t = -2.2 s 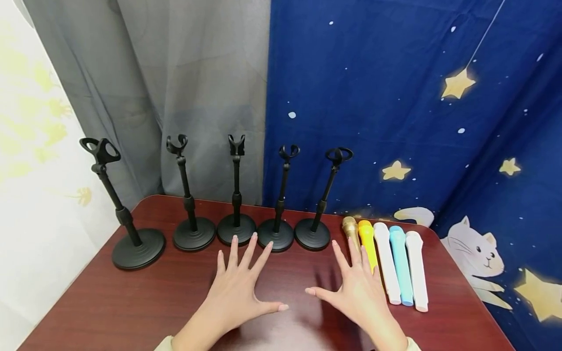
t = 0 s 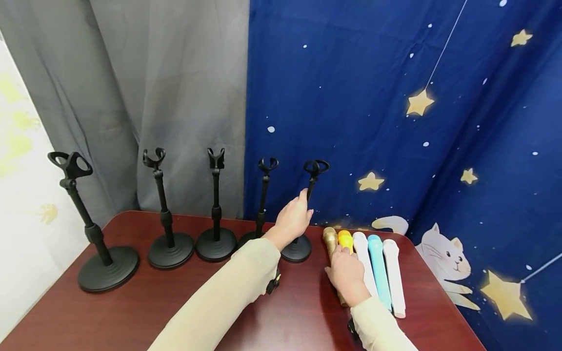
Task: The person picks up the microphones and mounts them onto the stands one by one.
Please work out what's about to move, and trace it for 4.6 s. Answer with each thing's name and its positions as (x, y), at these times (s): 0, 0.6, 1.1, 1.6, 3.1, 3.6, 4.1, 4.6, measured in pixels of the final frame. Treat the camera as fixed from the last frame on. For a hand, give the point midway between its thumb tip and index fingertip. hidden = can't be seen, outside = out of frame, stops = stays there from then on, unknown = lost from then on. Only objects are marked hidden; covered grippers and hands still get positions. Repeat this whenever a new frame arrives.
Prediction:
gold microphone: (335, 259) (335, 259) (332, 266) (335, 261) (346, 217) (347, 220) (364, 215) (346, 187)
black microphone stand: (305, 214) (303, 215) (304, 217) (304, 227) (294, 245) (296, 254) stops
left hand: (307, 199) (304, 211) (304, 215) (306, 226) (298, 243) (299, 253) stops
right hand: (328, 261) (331, 262) (322, 267) (326, 256) (338, 219) (343, 222) (350, 218) (326, 190)

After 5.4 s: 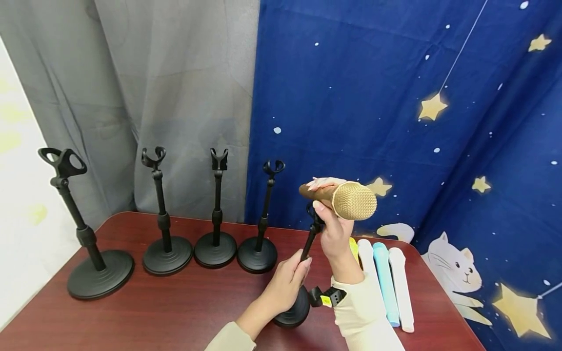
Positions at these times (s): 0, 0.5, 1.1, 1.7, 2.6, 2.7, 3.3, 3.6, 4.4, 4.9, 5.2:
gold microphone: (338, 197) (335, 199) (334, 211) (324, 193) stops
right hand: (312, 193) (308, 192) (305, 198) (300, 190) (299, 224) (299, 234) (284, 292) (283, 306) stops

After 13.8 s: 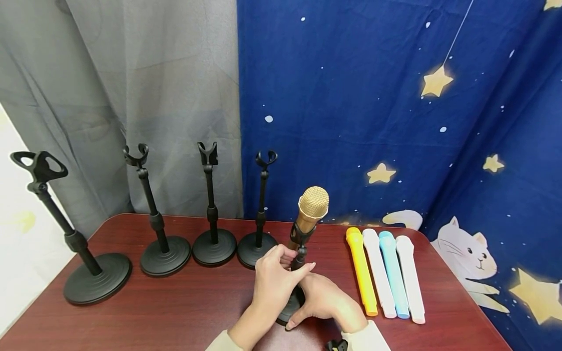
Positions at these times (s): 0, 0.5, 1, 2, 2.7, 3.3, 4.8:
gold microphone: (306, 222) (306, 222) (306, 222) (307, 221) (312, 205) (317, 193) (317, 188)
black microphone stand: (299, 262) (298, 262) (298, 265) (298, 264) (303, 247) (308, 232) (309, 226)
left hand: (301, 262) (301, 264) (297, 277) (283, 308) (287, 293) (293, 273) (258, 223)
right hand: (280, 301) (282, 298) (282, 302) (283, 309) (288, 291) (295, 270) (346, 249)

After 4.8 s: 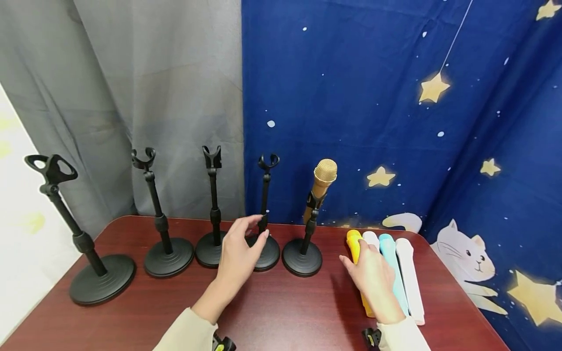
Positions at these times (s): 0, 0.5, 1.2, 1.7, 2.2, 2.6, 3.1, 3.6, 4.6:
yellow microphone: (357, 255) (357, 255) (357, 255) (361, 263) (365, 269) (367, 266) (366, 248) (342, 228) (365, 195)
black microphone stand: (263, 222) (263, 222) (262, 221) (262, 220) (263, 222) (268, 228) (280, 246) (289, 265) (290, 266)
left hand: (260, 225) (258, 210) (262, 213) (261, 214) (262, 218) (270, 223) (286, 243) (294, 264) (294, 269)
right hand: (347, 251) (354, 264) (354, 271) (356, 271) (356, 261) (356, 257) (349, 242) (330, 230) (332, 198)

